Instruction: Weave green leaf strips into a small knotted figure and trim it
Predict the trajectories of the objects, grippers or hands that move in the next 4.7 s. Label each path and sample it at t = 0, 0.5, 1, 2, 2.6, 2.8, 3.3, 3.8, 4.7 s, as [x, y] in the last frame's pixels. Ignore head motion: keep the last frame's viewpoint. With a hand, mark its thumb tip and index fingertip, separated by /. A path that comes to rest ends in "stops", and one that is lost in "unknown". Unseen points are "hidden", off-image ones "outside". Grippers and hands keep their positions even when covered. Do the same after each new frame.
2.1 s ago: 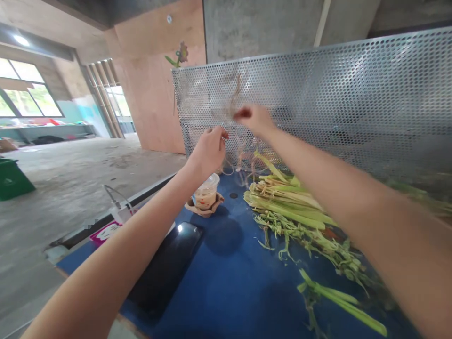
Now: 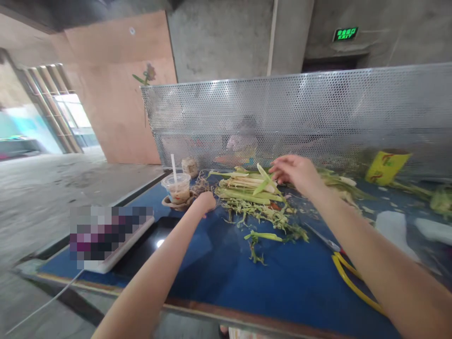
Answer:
scissors with red and yellow handles: [338, 252] [338, 252] [339, 248] [283, 192] [242, 202] [242, 203] [240, 203] [242, 195] [245, 182]
short piece of brown twine: hidden hidden hidden [195, 233] [199, 224] [212, 224] [217, 228] [203, 226] [207, 222]
right hand: [272, 162]/[269, 166] [288, 167]/[284, 172] [357, 266]/[365, 275] [281, 190]/[286, 208] [241, 204]/[248, 220] stops

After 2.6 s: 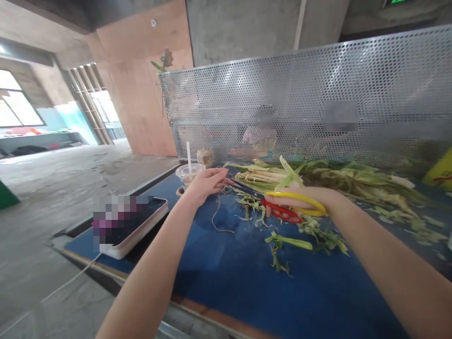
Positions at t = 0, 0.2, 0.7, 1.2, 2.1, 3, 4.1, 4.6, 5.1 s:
scissors with red and yellow handles: [264, 198] [265, 199] [262, 199] [264, 190] [268, 175] [278, 207] [276, 212] [277, 209] [283, 202]
short piece of brown twine: [214, 218] [228, 220] [234, 225] [218, 221] [222, 216] [240, 166] [236, 165] [239, 212] [239, 212]
left hand: [228, 169]/[229, 171] [224, 164]/[229, 166] [216, 155]/[226, 162] [242, 195]/[234, 181] [233, 182]/[231, 180] [246, 172]/[247, 175] [240, 168]/[240, 173] [231, 163]/[223, 151] [221, 161]/[237, 176]

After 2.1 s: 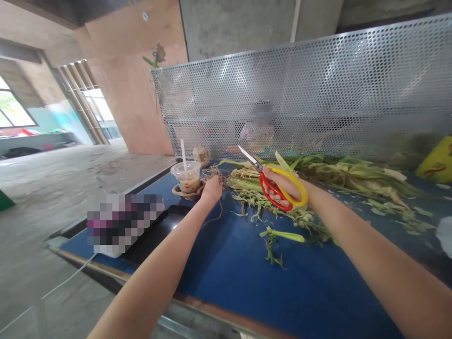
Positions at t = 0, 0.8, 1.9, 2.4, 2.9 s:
scissors with red and yellow handles: [263, 170] [272, 202] [270, 207] [270, 204] [277, 197]
short piece of brown twine: [218, 213] [233, 162] [229, 162] [233, 208] [233, 208]
left hand: [229, 179]/[227, 177] [240, 168]/[241, 171] [234, 165]/[234, 169] [224, 160]/[217, 148] [214, 158]/[232, 172]
right hand: [261, 166]/[269, 190] [266, 219]/[272, 207] [266, 222]/[283, 218] [268, 211]/[287, 223] [280, 193]/[290, 221]

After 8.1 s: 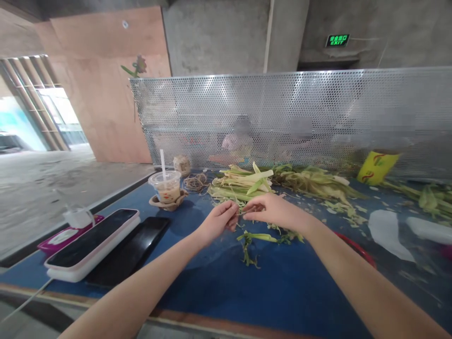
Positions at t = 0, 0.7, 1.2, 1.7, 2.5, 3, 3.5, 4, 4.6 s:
short piece of brown twine: [240, 215] [244, 196] [216, 228] [213, 235] [213, 235] [213, 235] [213, 235] [213, 235] hidden
long pale green corn husk strip: hidden hidden hidden [265, 175] [262, 177] [254, 166] [265, 201] [253, 205] [239, 224]
left hand: [242, 205]/[235, 216] [217, 199]/[217, 205] [224, 214]/[216, 224] [249, 194]/[244, 194] [247, 181]/[243, 175] [247, 174]/[244, 179] [257, 209]/[258, 209] [237, 216]/[232, 221] [254, 210]/[246, 215]
right hand: [245, 218]/[244, 216] [274, 194]/[272, 202] [271, 213]/[269, 221] [281, 206]/[282, 201] [279, 203]/[279, 198] [279, 190]/[274, 186] [274, 189]/[267, 197] [278, 195]/[275, 192] [257, 206]/[253, 198]

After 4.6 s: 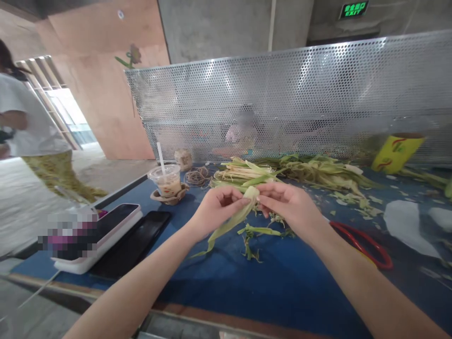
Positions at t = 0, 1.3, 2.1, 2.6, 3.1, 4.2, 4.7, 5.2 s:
scissors with red and yellow handles: [339, 232] [339, 232] [328, 225] [327, 222] [329, 210] [300, 234] [312, 227] [320, 229]
long pale green corn husk strip: [235, 218] [246, 229] [234, 226] [232, 219] [231, 203] [236, 211] [235, 216] [215, 216]
left hand: [253, 202]/[245, 208] [254, 206]/[245, 209] [241, 200]/[239, 200] [244, 208]/[242, 181] [239, 202]/[228, 180] [242, 211]/[234, 185] [245, 214]/[239, 188] [233, 194]/[230, 191]
right hand: [256, 199]/[252, 190] [259, 206]/[248, 207] [343, 239]/[352, 246] [345, 242]/[345, 238] [317, 239]/[324, 211] [299, 267]/[295, 247] [302, 251]/[309, 239] unknown

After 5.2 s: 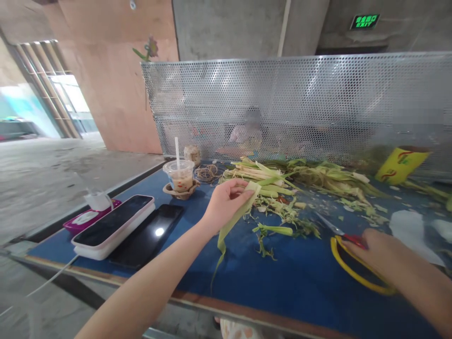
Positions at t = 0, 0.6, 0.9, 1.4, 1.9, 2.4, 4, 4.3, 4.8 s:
scissors with red and yellow handles: [334, 232] [343, 235] stops
long pale green corn husk strip: [238, 212] [236, 210] [236, 210] [239, 210] [240, 210] [244, 206] [248, 205] [248, 203] [251, 204]
white wet wipe: [411, 232] [411, 232] [411, 232] [411, 232] [423, 217] [326, 201] hidden [356, 198] [365, 208]
left hand: [254, 192]/[250, 189] [250, 193]/[247, 191] [251, 193]/[249, 192] [256, 196]/[252, 195] [256, 197]/[252, 196] [255, 198]/[252, 197] [256, 201]/[254, 199] stops

